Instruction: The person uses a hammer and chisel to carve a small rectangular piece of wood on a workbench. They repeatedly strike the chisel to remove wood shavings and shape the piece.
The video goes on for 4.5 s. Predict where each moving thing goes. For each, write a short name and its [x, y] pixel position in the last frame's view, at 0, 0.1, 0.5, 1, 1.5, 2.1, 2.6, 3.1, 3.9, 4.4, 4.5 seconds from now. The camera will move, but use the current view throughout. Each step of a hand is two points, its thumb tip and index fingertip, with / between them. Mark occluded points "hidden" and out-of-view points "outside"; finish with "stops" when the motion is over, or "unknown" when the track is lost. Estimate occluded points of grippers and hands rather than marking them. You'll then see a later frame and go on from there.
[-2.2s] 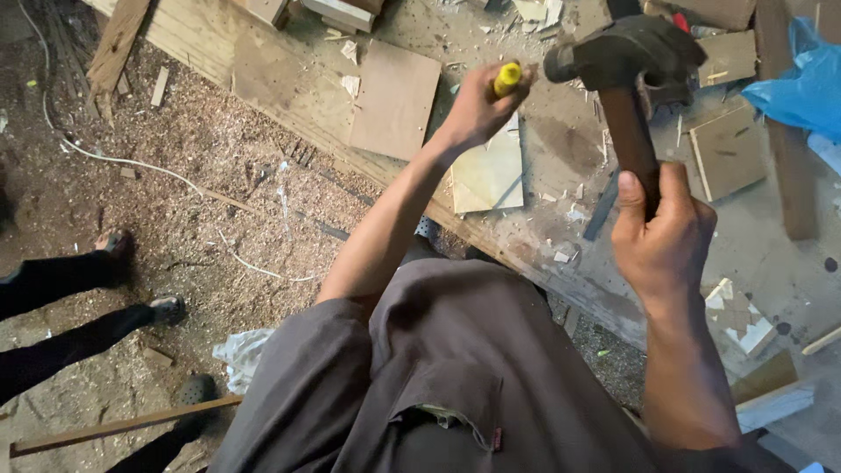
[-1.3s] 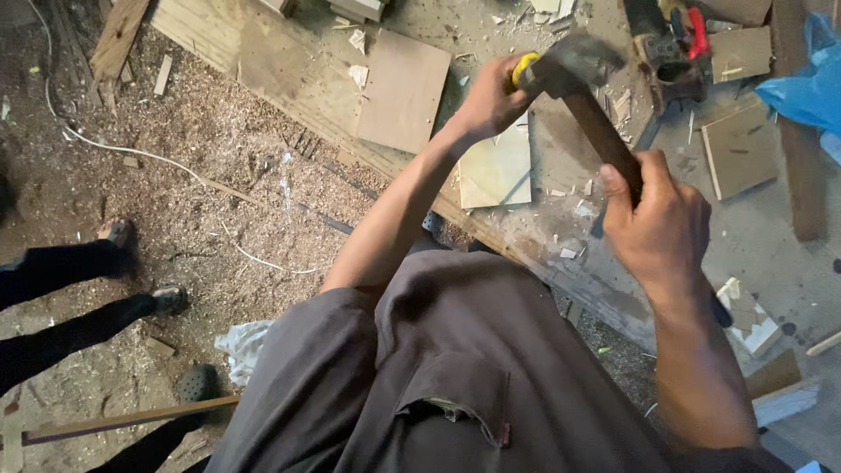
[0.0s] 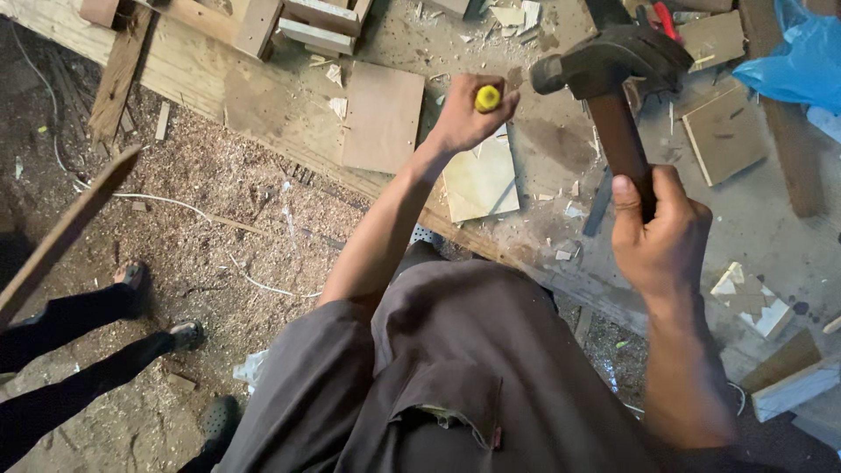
claw hammer with wooden handle: [618, 134] [611, 133] [630, 133] [606, 133] [597, 139] [656, 101] [586, 132] [585, 131] [716, 88] [709, 104] [588, 127]
yellow-handled chisel: [486, 105] [492, 111] [498, 111] [474, 97] [471, 110] [478, 109] [454, 95] [468, 95] [485, 100] stops
left hand: [516, 98]/[490, 111] [520, 111]/[495, 116] [520, 113]/[499, 116] [497, 94]/[479, 98] [493, 106]/[473, 111] [497, 113]/[479, 118] [475, 83]/[467, 101] [499, 80]/[481, 100] [506, 102]/[497, 101] [506, 107]/[498, 107] [506, 99]/[501, 106]
right hand: [617, 178]/[633, 197] [612, 181]/[628, 192] [627, 176]/[643, 191] [606, 180]/[628, 192] [602, 185]/[621, 196] [619, 155]/[639, 164] [590, 171]/[616, 172] [590, 169]/[617, 175] [668, 155]/[674, 155] [642, 158]/[648, 172] [582, 162]/[603, 164]

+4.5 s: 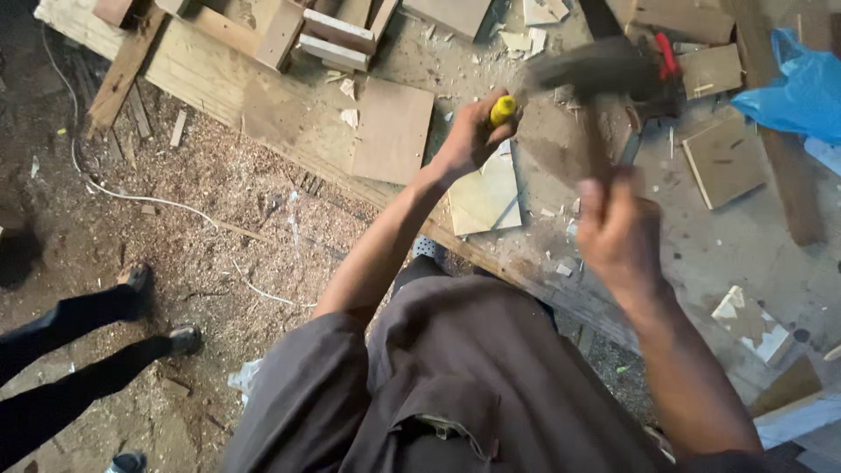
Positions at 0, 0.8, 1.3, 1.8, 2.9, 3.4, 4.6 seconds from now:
claw hammer with wooden handle: [595, 142] [610, 142] [598, 124] [605, 128] [622, 134] [588, 141] [623, 148]
yellow-handled chisel: [498, 118] [489, 107] [496, 105] [495, 113] [493, 99] [508, 103] [490, 98]
left hand: [516, 116]/[511, 122] [509, 104]/[503, 105] [511, 104]/[512, 104] [505, 105]/[508, 113] [498, 74]/[499, 88] [527, 109]/[528, 106] [511, 99]/[510, 99]
right hand: [589, 174]/[609, 178] [612, 178]/[625, 186] [603, 162]/[629, 162] [610, 170]/[631, 180] [618, 174]/[638, 187] [590, 175]/[611, 180] [624, 185]/[642, 193]

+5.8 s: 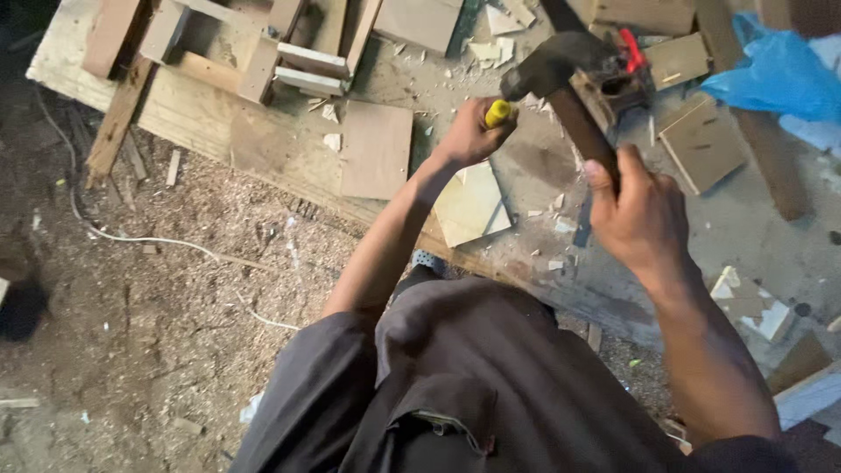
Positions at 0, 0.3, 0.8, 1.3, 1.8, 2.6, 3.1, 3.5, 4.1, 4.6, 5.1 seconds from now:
claw hammer with wooden handle: [585, 131] [647, 111] [622, 118] [614, 141] [608, 122] [549, 139] [549, 138] [642, 113] [645, 142] [640, 144] [595, 131]
yellow-handled chisel: [491, 121] [494, 121] [495, 125] [437, 108] [469, 115] [467, 128] [469, 129] [453, 112] [439, 113] [481, 104] [497, 117]
left hand: [517, 115]/[504, 119] [518, 116]/[500, 124] [520, 124]/[501, 130] [460, 79]/[452, 100] [493, 108]/[480, 109] [486, 122]/[487, 120] [488, 118]/[481, 131] [472, 96]/[463, 108] [422, 67]/[436, 94] [502, 82]/[493, 99] [519, 117]/[508, 128]
right hand: [592, 159]/[615, 163] [619, 149]/[628, 165] [596, 158]/[615, 167] [619, 176]/[633, 187] [614, 156]/[637, 174] [570, 158]/[592, 162] [568, 154]/[591, 160] [644, 151]/[662, 168] [649, 177]/[665, 191] [642, 174]/[660, 189] [600, 160]/[608, 166]

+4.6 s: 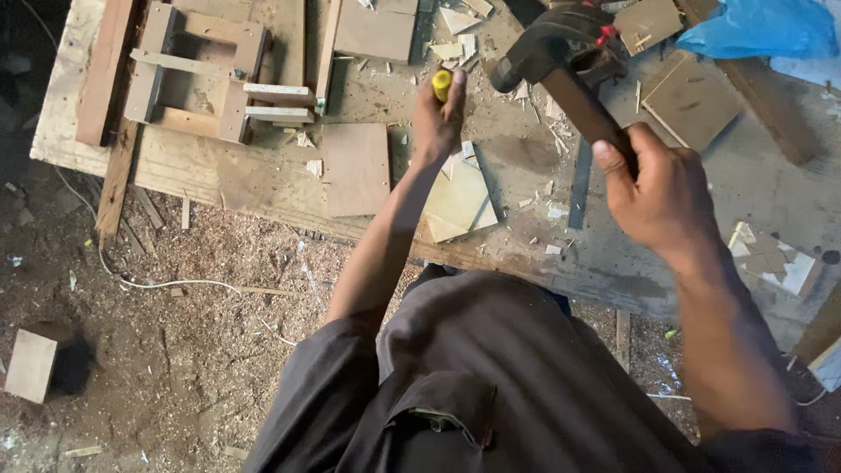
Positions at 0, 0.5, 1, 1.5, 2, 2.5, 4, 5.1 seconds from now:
claw hammer with wooden handle: [587, 113] [542, 109] [543, 102] [558, 110] [585, 117] [593, 112] [571, 114] [529, 130]
yellow-handled chisel: [443, 102] [460, 113] [447, 112] [449, 119] [433, 113] [455, 116] [456, 114] [449, 125]
left hand: [459, 78]/[455, 96] [482, 109]/[474, 121] [472, 110]/[470, 111] [472, 108]/[465, 122] [459, 91]/[446, 113] [479, 98]/[466, 117] [481, 104]/[470, 119] [471, 117]/[470, 116]
right hand: [594, 142]/[618, 154] [551, 137]/[565, 140] [550, 132]/[565, 126] [559, 140]/[579, 114] [595, 145]/[616, 154] [603, 143]/[622, 157] [577, 142]/[602, 146] [542, 154]/[566, 155]

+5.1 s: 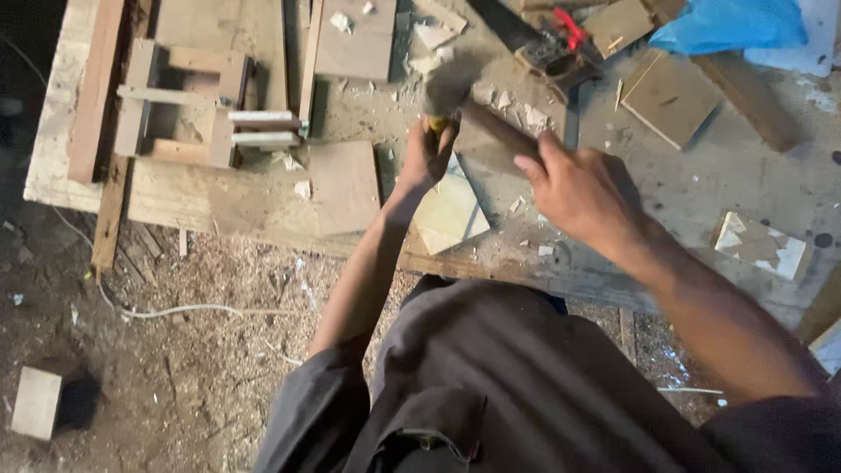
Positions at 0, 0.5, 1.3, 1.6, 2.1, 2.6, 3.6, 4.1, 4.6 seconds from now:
claw hammer with wooden handle: [506, 134] [500, 128] [530, 102] [535, 113] [509, 122] [463, 126] [553, 160] [575, 177] [593, 190]
yellow-handled chisel: [434, 134] [433, 130] [404, 131] [377, 130] [393, 136] [403, 133] [469, 219] [474, 219] [488, 223]
left hand: [454, 124]/[453, 124] [458, 125]/[456, 125] [401, 107]/[405, 114] [371, 101]/[376, 117] [399, 110]/[401, 128] [423, 128]/[422, 130] [493, 252]/[508, 245] [499, 265]/[515, 263] [494, 269]/[515, 263]
right hand: [520, 157]/[545, 156] [521, 160]/[546, 159] [549, 140]/[573, 149] [554, 145]/[578, 156] [532, 152]/[558, 162] [488, 153]/[510, 151] [559, 180]/[576, 186] [570, 195]/[597, 182] [496, 235]/[485, 231]

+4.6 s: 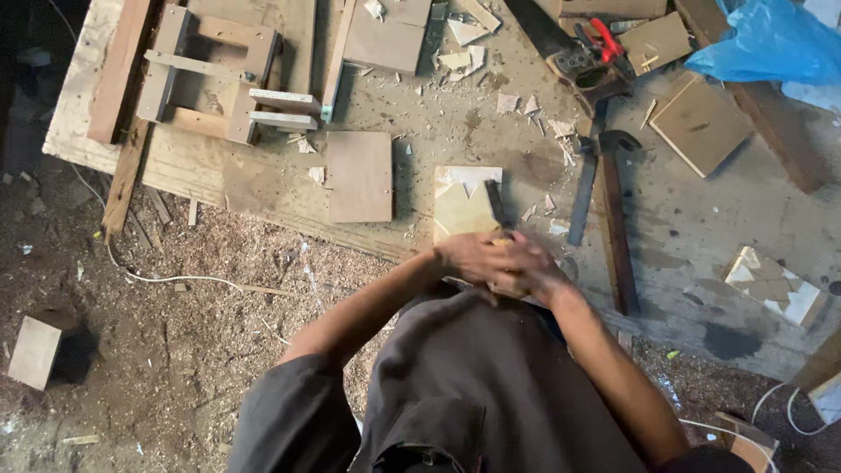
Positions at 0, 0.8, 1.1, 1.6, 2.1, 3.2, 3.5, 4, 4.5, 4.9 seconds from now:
yellow-handled chisel: [502, 231] [519, 231] [513, 231] [504, 224] [500, 214] [494, 219] [506, 213] [500, 215] [495, 215] [516, 210]
left hand: [503, 279]/[525, 275] [469, 180]/[463, 144] [470, 192]/[468, 158] [462, 194]/[459, 163] [465, 193]/[459, 161] [460, 191]/[460, 160] [460, 194]/[457, 160] [458, 188]/[457, 156] [458, 199]/[457, 164] [459, 191]/[453, 160]
right hand: [508, 245]/[498, 238] [518, 249]/[521, 224] [513, 253]/[517, 228] [501, 237]/[502, 215] [506, 242]/[504, 214] [496, 238]/[497, 214] [510, 236]/[503, 210] [503, 236]/[500, 212] [487, 233]/[491, 206] [521, 233]/[508, 206]

